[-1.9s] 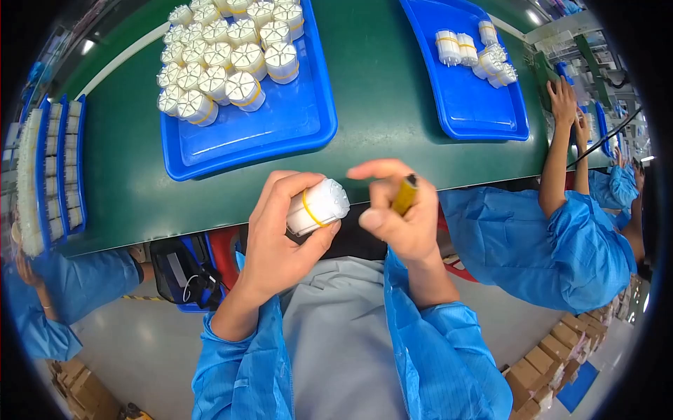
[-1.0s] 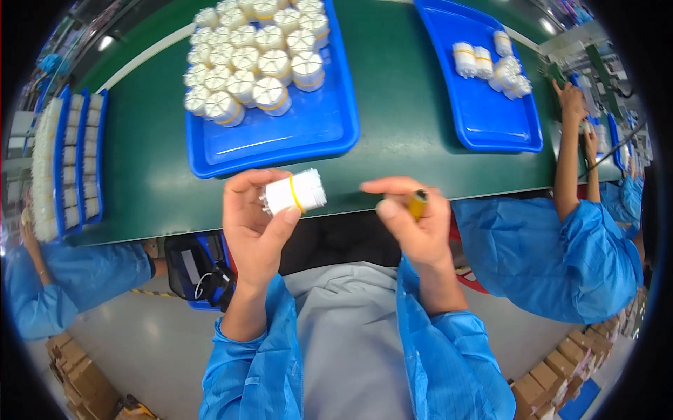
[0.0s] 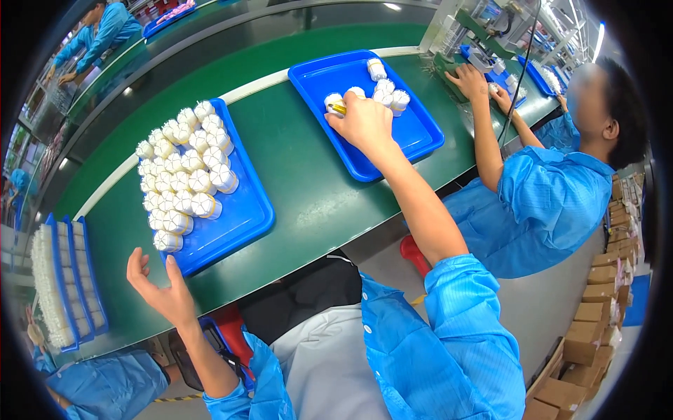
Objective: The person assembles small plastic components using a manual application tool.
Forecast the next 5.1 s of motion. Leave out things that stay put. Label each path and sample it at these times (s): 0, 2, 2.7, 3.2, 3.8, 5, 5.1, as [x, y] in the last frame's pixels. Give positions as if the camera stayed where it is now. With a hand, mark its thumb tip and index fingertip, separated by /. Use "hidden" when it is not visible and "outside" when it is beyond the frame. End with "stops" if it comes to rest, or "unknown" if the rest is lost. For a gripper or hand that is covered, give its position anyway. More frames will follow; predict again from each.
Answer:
yellow pen-shaped tool: [339, 108] [344, 224] [361, 204] [365, 203] [329, 245] [407, 156] [420, 128]
white bundle with yellow band: [355, 97] [280, 276] [303, 221] [302, 219] [286, 250] [193, 230] [195, 226]
left hand: [166, 259]/[138, 249] [297, 281]/[286, 260] [307, 234]/[302, 211] [308, 233]/[304, 212] [298, 264]/[272, 237] [200, 240]/[183, 217] [200, 237]/[184, 213]
right hand: [332, 114]/[349, 105] [318, 229]/[313, 230] [340, 203]/[336, 214] [343, 205]/[338, 212] [301, 260]/[296, 236] [384, 147]/[388, 142] [400, 125]/[409, 116]

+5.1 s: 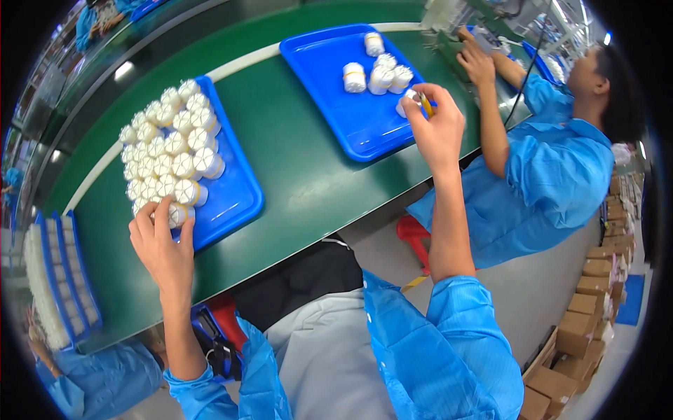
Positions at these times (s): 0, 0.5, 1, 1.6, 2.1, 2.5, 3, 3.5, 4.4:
yellow pen-shaped tool: [426, 105] [422, 119] [308, 215] [322, 202] [319, 204] [317, 204] [314, 203] [318, 201] [411, 105]
white bundle with yellow band: [409, 104] [382, 119] [268, 225] [266, 237] [281, 251] [267, 256] [261, 250] [220, 244] [158, 230]
white bundle with yellow band: hidden hidden hidden hidden hidden hidden hidden [383, 112] [401, 112]
left hand: [185, 225]/[166, 201] [191, 222]/[158, 200] [282, 234]/[266, 209] [286, 239]/[266, 222] [282, 249]/[272, 237] [288, 275]/[247, 238] [269, 255]/[264, 227] [237, 254]/[208, 222] [163, 239]/[140, 202]
right hand: [404, 100]/[414, 91] [390, 116]/[390, 111] [294, 200]/[279, 218] [298, 199]/[292, 213] [293, 203]/[288, 215] [292, 202]/[287, 216] [287, 202]/[283, 214] [292, 200]/[286, 211] [399, 110]/[410, 98]

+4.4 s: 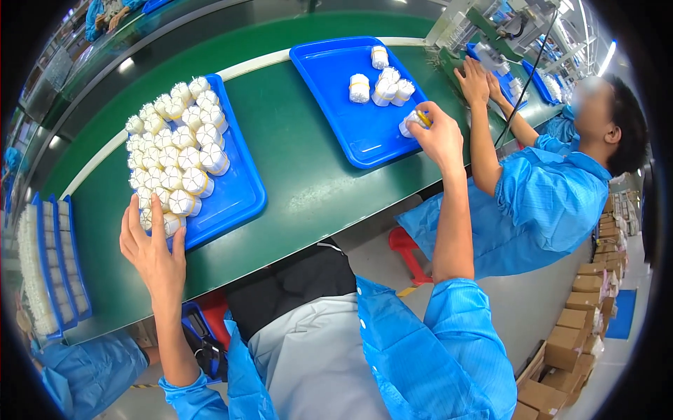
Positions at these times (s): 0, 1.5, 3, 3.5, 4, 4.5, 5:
yellow pen-shaped tool: [423, 119] [330, 200] [356, 215] [323, 232] [323, 236] [321, 234] [345, 220]
white bundle with yellow band: [412, 125] [246, 244] [263, 248] [262, 251] [265, 256] [266, 260] [258, 258]
left hand: [174, 232]/[155, 195] [240, 238]/[268, 201] [299, 261]/[284, 226] [281, 270]/[268, 236] [275, 276]/[265, 242] [279, 274]/[271, 247] [267, 268]/[266, 243]
right hand: [411, 123]/[422, 111] [309, 195]/[305, 210] [373, 179]/[348, 211] [291, 264]/[278, 229] [298, 272]/[274, 232] [300, 272]/[273, 234] [330, 224]/[309, 223]

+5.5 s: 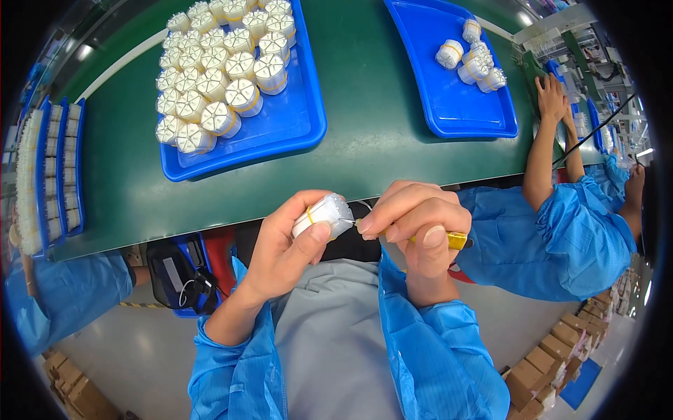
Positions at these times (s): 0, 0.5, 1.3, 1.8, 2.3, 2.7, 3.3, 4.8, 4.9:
yellow pen-shaped tool: [419, 234] [417, 236] [409, 211] [381, 214] [409, 239] [405, 238] [402, 228] [407, 191] [407, 191]
white bundle with yellow band: [323, 218] [325, 220] [318, 203] [310, 204] [304, 207] [307, 210] [305, 210] stops
left hand: [324, 221]/[338, 202] [327, 223]/[340, 203] [329, 216]/[316, 176] [321, 217]/[305, 180] [311, 217]/[310, 187] [308, 220]/[314, 188] [311, 220]/[315, 190] [294, 213]/[306, 192] [295, 214]/[306, 189]
right hand: [430, 231]/[394, 234] [404, 238]/[389, 237] [414, 177]/[387, 202] [346, 198]/[339, 203] [440, 225]/[398, 233] [429, 234]/[390, 233] [406, 220]/[377, 226] [424, 166]/[396, 186] [424, 165]/[396, 184]

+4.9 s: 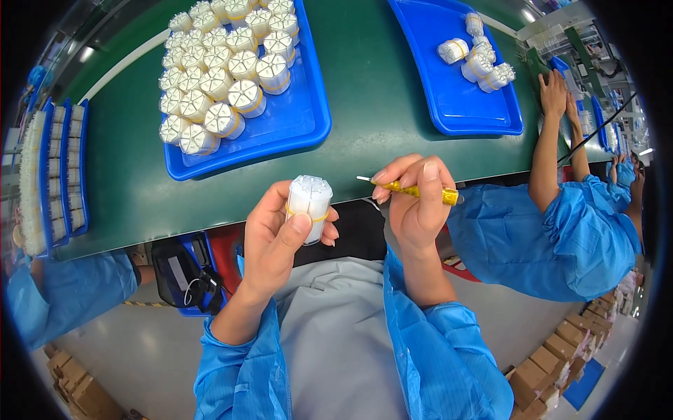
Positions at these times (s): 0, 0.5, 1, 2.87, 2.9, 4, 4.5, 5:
yellow pen-shaped tool: [416, 191] [492, 175] [494, 73] [440, 225] [440, 225] [443, 201] [426, 208] [419, 222]
white bundle with yellow band: [309, 208] [280, 107] [272, 95] stops
white bundle with yellow band: [477, 68] [477, 68] [475, 68] [350, 201] [350, 201] [337, 198] [331, 196] [334, 203]
left hand: [304, 214]/[315, 189] [288, 125]/[277, 86] [276, 113]/[267, 71] [372, 212]/[360, 183] [373, 213]/[360, 183] [359, 211]/[342, 173] [356, 208]/[335, 176] [352, 214]/[334, 183]
right hand: [433, 165]/[406, 184] [512, 145]/[485, 150] [480, 71]/[496, 66] [522, 240]/[438, 233] [519, 241]/[435, 232] [507, 197]/[450, 207] [486, 201]/[428, 215] [472, 226]/[411, 228]

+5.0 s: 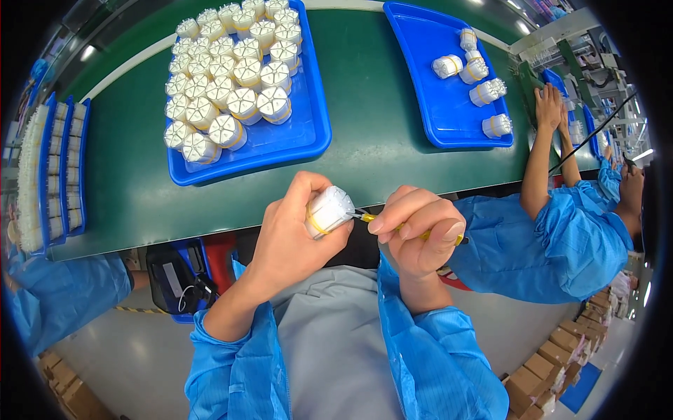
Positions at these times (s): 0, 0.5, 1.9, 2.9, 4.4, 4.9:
yellow pen-shaped tool: [412, 228] [413, 226] [408, 225] [489, 183] [405, 185] [448, 216]
white bundle with yellow band: [329, 211] [329, 209] [321, 231] [313, 110] [301, 93] [301, 93]
white bundle with yellow band: [496, 125] [496, 125] [496, 125] [496, 125] [348, 170] [352, 200]
left hand: [347, 222]/[330, 191] [344, 220]/[332, 188] [335, 236]/[332, 210] [309, 128]/[308, 93] [359, 184]/[351, 154] [373, 215]/[372, 186]
right hand: [463, 230]/[405, 234] [458, 229]/[403, 232] [427, 197]/[386, 226] [503, 156]/[477, 178] [403, 159]/[372, 176] [521, 222]/[449, 215]

